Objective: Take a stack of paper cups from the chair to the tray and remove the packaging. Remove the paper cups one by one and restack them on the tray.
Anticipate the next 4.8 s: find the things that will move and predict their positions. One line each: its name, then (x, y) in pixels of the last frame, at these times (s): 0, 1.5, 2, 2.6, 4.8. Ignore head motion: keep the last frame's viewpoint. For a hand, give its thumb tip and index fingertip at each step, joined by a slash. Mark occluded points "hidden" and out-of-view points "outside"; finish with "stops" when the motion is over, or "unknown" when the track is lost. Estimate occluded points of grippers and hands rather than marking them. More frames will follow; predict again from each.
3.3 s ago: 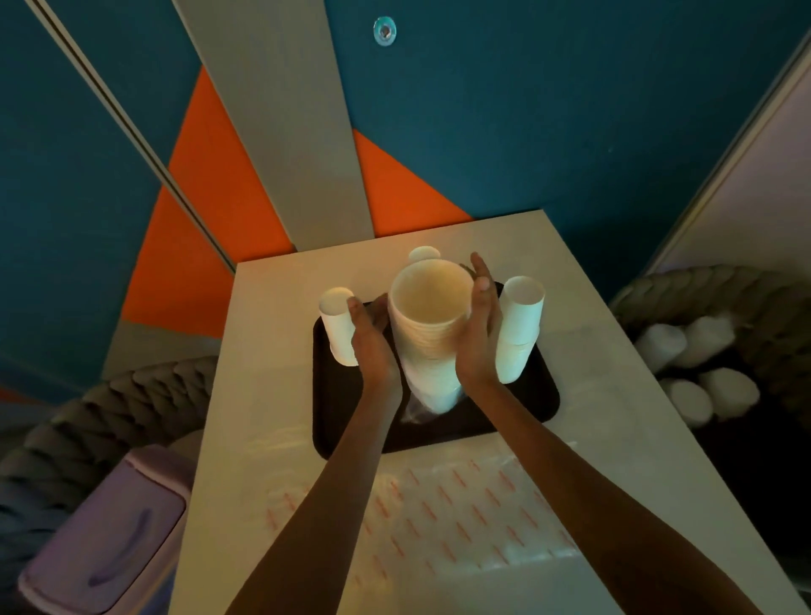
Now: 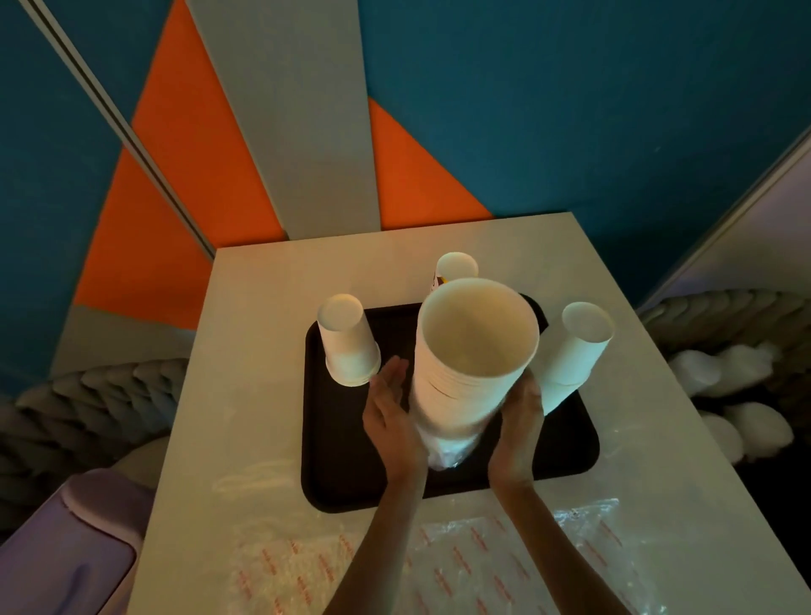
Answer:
white paper cup: (474, 342) (462, 274) (436, 233) (391, 270) (345, 340)
white paper cup: hidden hidden (471, 300) (471, 300) (457, 266)
left hand: (377, 371)/(400, 360) (491, 276)/(460, 220) (466, 194)/(417, 158) (356, 346)/(360, 277) (489, 248)/(468, 196)
right hand: (524, 372)/(501, 349) (427, 328)/(474, 259) (429, 344)/(479, 256) (439, 328)/(481, 263) (432, 351)/(479, 268)

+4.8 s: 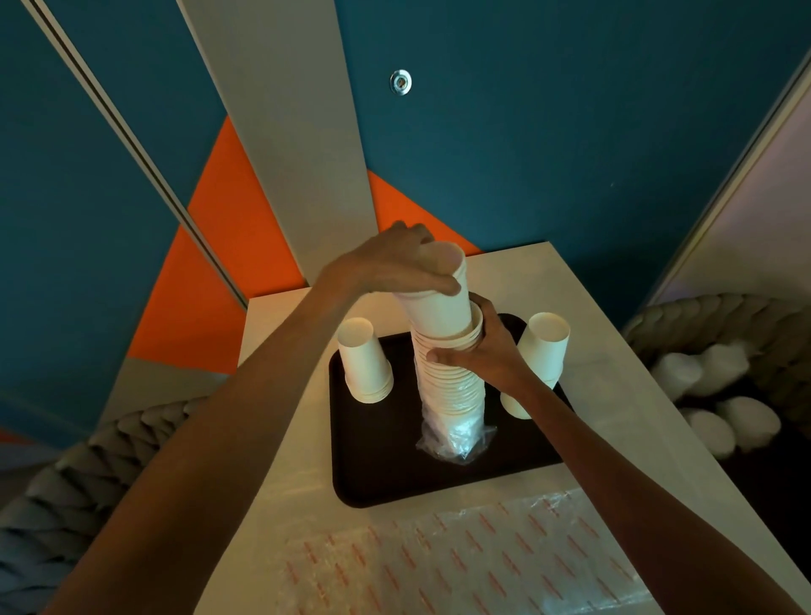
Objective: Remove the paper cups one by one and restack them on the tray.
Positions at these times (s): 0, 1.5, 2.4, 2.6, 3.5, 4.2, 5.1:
white paper cup: (433, 292) (356, 331) (367, 353) (367, 353) (367, 353) hidden hidden
white paper cup: (449, 335) (449, 335) (448, 318) (445, 317) (438, 301) (390, 330) (358, 336)
left hand: (454, 278)/(440, 245) (385, 368)/(334, 333) (459, 333)/(450, 284) (461, 331)/(452, 289) (464, 289)/(435, 244) (367, 371)/(356, 325) (374, 353)/(322, 321)
right hand: (428, 358)/(459, 294) (434, 357)/(460, 304) (429, 359)/(458, 304) (429, 360)/(457, 303) (426, 371)/(452, 303) (431, 371)/(458, 302) (437, 366)/(460, 311)

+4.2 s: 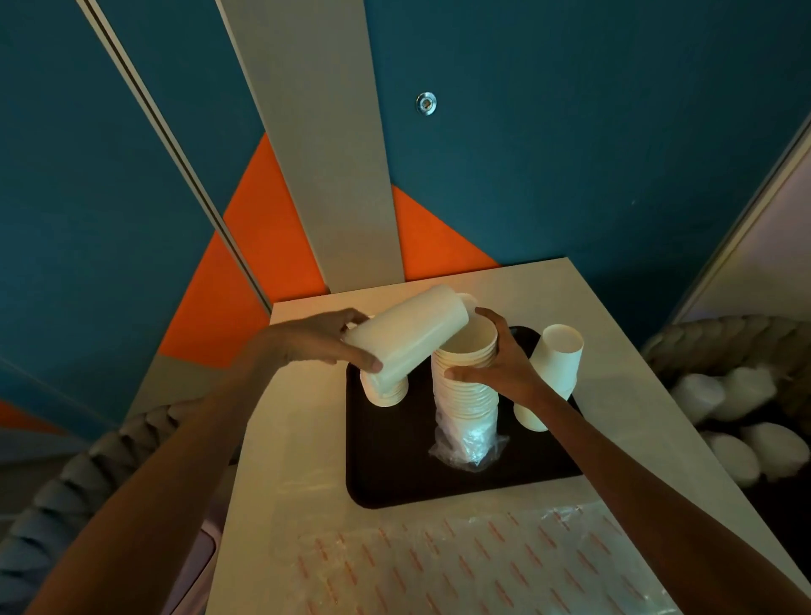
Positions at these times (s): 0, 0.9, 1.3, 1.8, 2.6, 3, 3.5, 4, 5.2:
white paper cup: (408, 334) (376, 340) (378, 346) (378, 346) (378, 346) (378, 346) (378, 346) (378, 346) hidden
white paper cup: (466, 340) (466, 340) (466, 340) (461, 339) (460, 326) (460, 318) (417, 336) (346, 262) (390, 325)
left hand: (385, 370)/(376, 329) (391, 357)/(343, 325) (406, 294)/(371, 265) (481, 357)/(465, 310) (486, 336)/(456, 296) (482, 308)/(453, 264) (391, 351)/(379, 311) (374, 314)/(338, 270) (487, 359)/(465, 305)

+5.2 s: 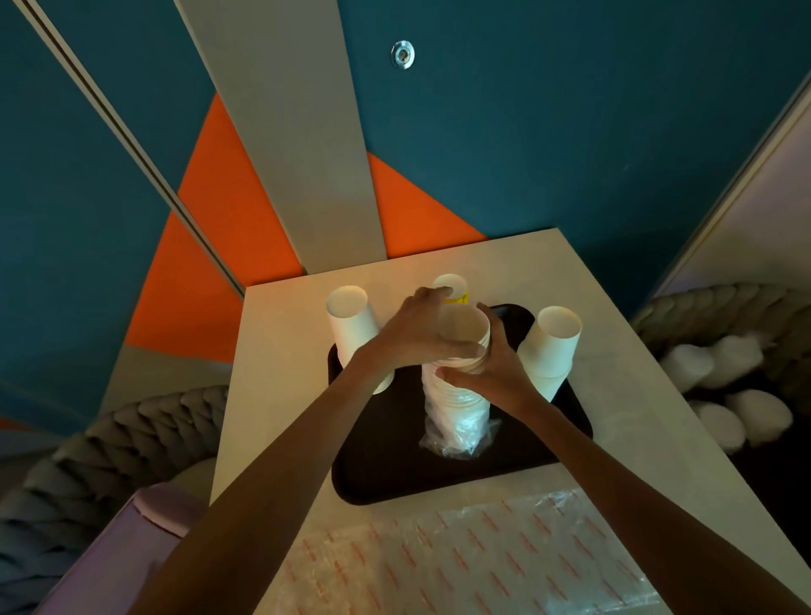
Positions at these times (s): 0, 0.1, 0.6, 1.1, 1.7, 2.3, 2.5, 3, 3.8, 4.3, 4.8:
white paper cup: (457, 334) (458, 334) (455, 331) (420, 323) (332, 261) (342, 298) (352, 318) stops
white paper cup: hidden hidden hidden (454, 344) (454, 344) (454, 344) (454, 344) (454, 344) (446, 326) (403, 359) (311, 224)
left hand: (479, 349)/(454, 289) (484, 354)/(461, 300) (483, 341)/(454, 293) (411, 310)/(383, 276) (364, 324)/(329, 271) (373, 340)/(320, 302) (363, 317)/(310, 292) (460, 346)/(439, 296) (474, 333)/(446, 276) (386, 405)/(380, 349) (358, 277)/(299, 220)
right hand: (436, 375)/(475, 303) (436, 378)/(480, 305) (430, 391)/(464, 326) (437, 396)/(470, 326) (436, 395)/(465, 329) (438, 392)/(468, 325) (438, 393)/(467, 326) (436, 400)/(462, 330) stops

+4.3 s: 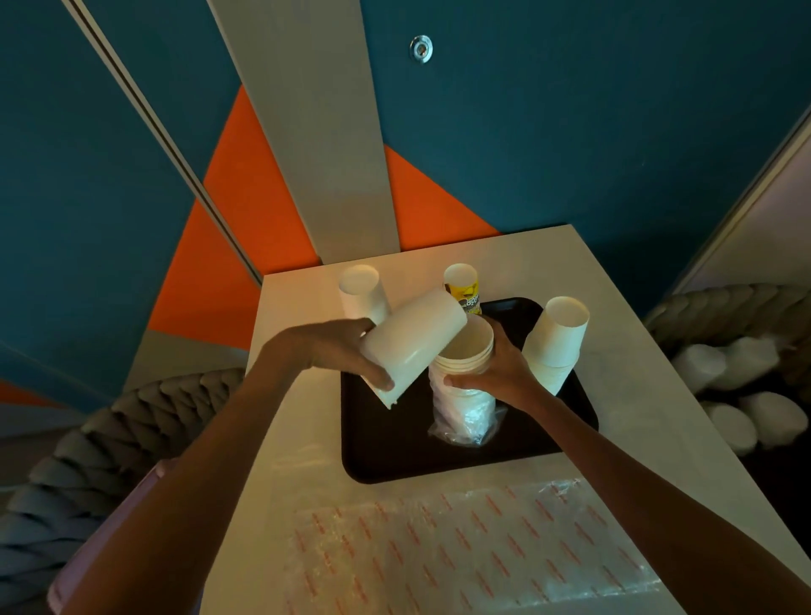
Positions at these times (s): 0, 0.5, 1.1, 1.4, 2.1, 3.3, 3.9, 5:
white paper cup: (412, 342) (328, 210) (361, 292) (361, 292) (361, 292) hidden hidden hidden
white paper cup: (465, 344) (465, 344) (465, 344) (465, 344) (457, 342) (377, 258) (354, 273) (363, 291)
left hand: (394, 384)/(390, 332) (370, 262)/(316, 207) (381, 302)/(320, 277) (431, 296)/(416, 262) (477, 360)/(457, 310) (391, 321)/(359, 265) (384, 307)/(324, 267) (469, 376)/(457, 323)
right hand: (445, 383)/(470, 315) (445, 383)/(471, 315) (446, 382)/(469, 321) (444, 381)/(467, 322) (439, 392)/(463, 329) (449, 396)/(475, 333) (450, 395)/(475, 333) (443, 402)/(467, 338)

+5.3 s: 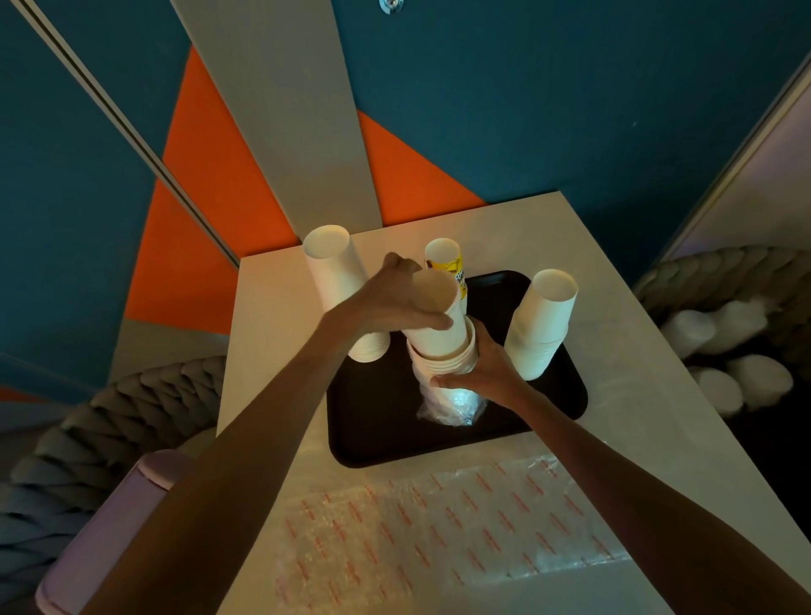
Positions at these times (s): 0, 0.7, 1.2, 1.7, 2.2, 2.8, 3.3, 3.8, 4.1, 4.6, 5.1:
white paper cup: (435, 313) (391, 333) (288, 185) (330, 265) (330, 265) (330, 265) (330, 265) (330, 265) (330, 265) (330, 265) hidden
white paper cup: hidden hidden (441, 337) (441, 337) (438, 336) (437, 334) (432, 315) (391, 345) (389, 320) (300, 196) (334, 256)
left hand: (450, 321)/(425, 270) (378, 384)/(370, 327) (352, 243)/(279, 195) (359, 323)/(306, 301) (450, 358)/(426, 303) (456, 356)/(433, 304) (446, 322)/(418, 266) (372, 384)/(357, 324) (387, 372)/(366, 325) (348, 244)/(278, 206) (368, 329)/(329, 322)

